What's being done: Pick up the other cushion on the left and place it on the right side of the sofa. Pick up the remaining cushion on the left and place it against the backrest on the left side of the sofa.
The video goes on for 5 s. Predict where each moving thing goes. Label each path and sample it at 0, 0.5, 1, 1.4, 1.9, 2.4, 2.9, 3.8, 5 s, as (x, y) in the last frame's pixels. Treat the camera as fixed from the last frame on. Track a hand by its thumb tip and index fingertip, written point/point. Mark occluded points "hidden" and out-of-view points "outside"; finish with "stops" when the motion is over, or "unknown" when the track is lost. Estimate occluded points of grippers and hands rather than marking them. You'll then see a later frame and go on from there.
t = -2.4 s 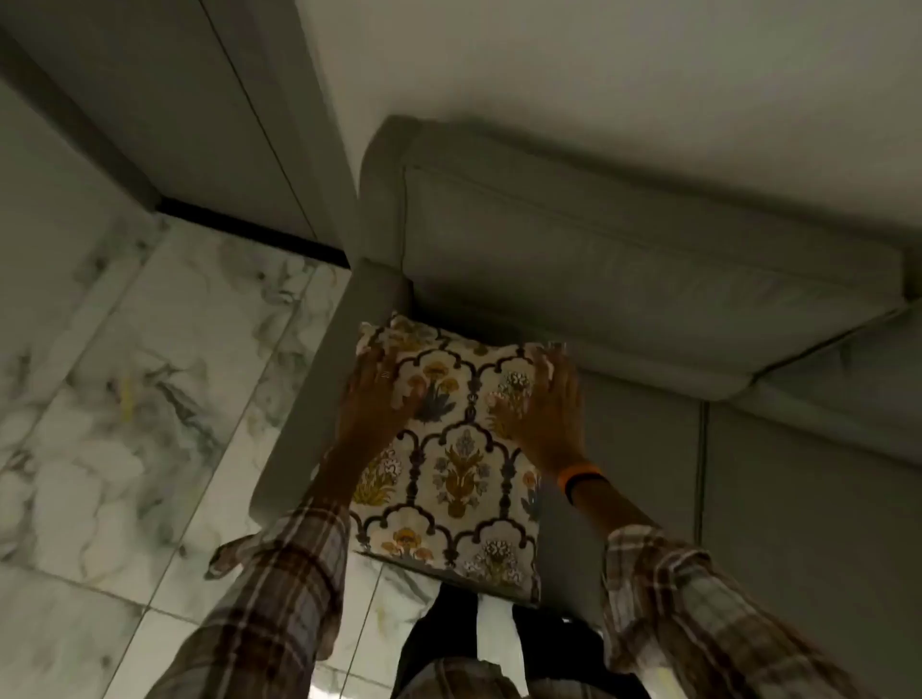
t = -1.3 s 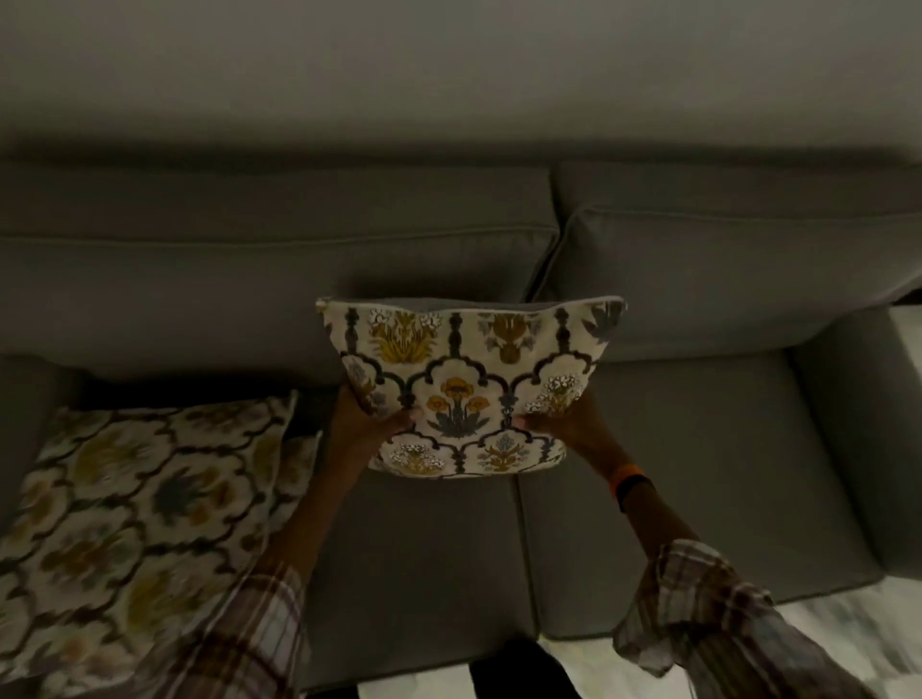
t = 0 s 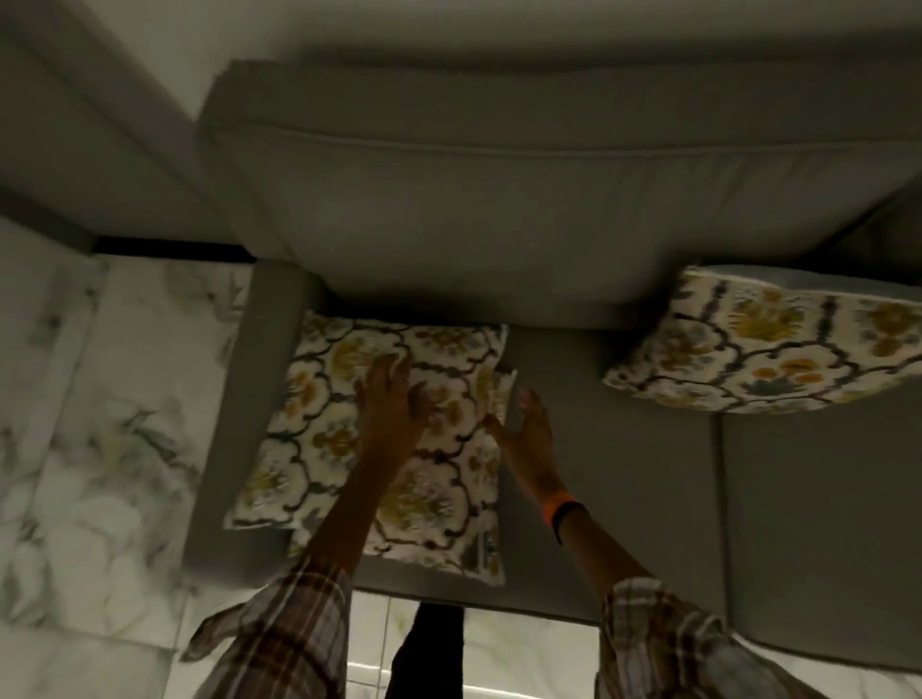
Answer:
floral patterned cushion: (386, 432) (403, 426) (648, 417) outside outside outside outside stops
floral patterned cushion: (468, 555) (468, 555) (468, 555) (468, 555) (468, 555) (468, 555) (468, 555) (437, 472) (434, 317)
left hand: (427, 394)/(402, 359) (338, 397)/(318, 377) (703, 491)/(590, 451) outside outside outside (900, 495)/(882, 443) (370, 430)/(334, 409) (389, 371)/(406, 387)
right hand: (479, 410)/(524, 385) (438, 414)/(475, 388) (850, 506)/(860, 450) outside outside outside outside (432, 441)/(468, 422) (357, 313)/(384, 257)

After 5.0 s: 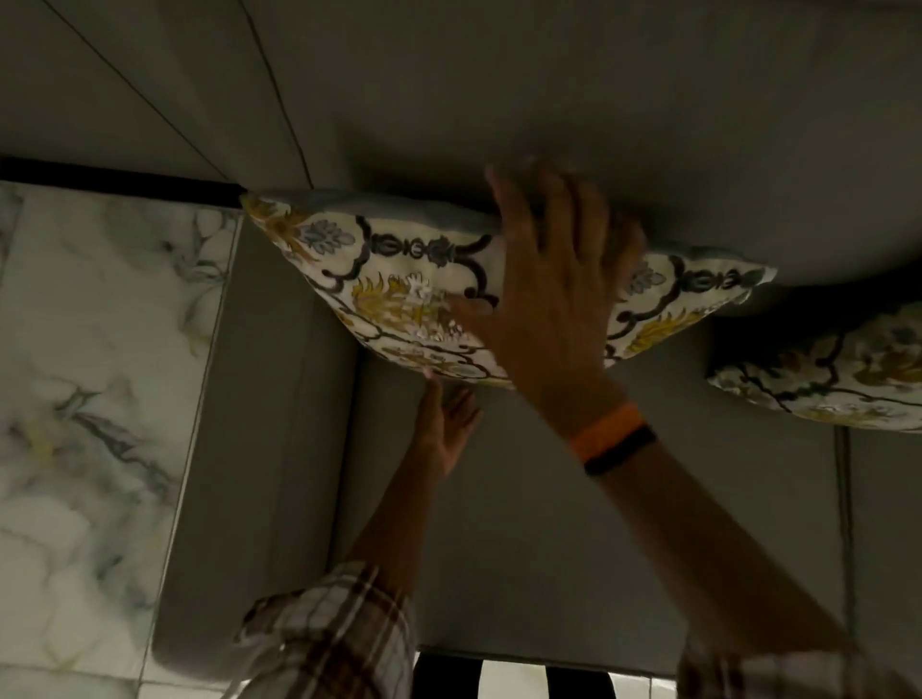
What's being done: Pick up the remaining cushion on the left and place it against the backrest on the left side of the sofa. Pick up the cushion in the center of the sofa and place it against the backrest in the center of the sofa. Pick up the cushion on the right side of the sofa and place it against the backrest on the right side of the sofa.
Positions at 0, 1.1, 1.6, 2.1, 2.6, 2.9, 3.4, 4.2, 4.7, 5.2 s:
floral patterned cushion: (850, 363) (850, 363) (850, 363) outside outside (889, 331) (801, 347) stops
floral patterned cushion: (483, 288) (475, 298) (428, 306) (428, 306) (428, 306) (428, 306) (428, 306) hidden hidden hidden
left hand: (448, 367)/(455, 383) (409, 320)/(349, 302) (669, 502)/(625, 469) (829, 409)/(812, 404) (921, 403)/(841, 359) outside/(842, 336) outside/(864, 434) outside outside outside
right hand: (449, 290)/(500, 194) (587, 326)/(593, 306) (735, 416)/(758, 361) outside outside outside outside outside outside outside

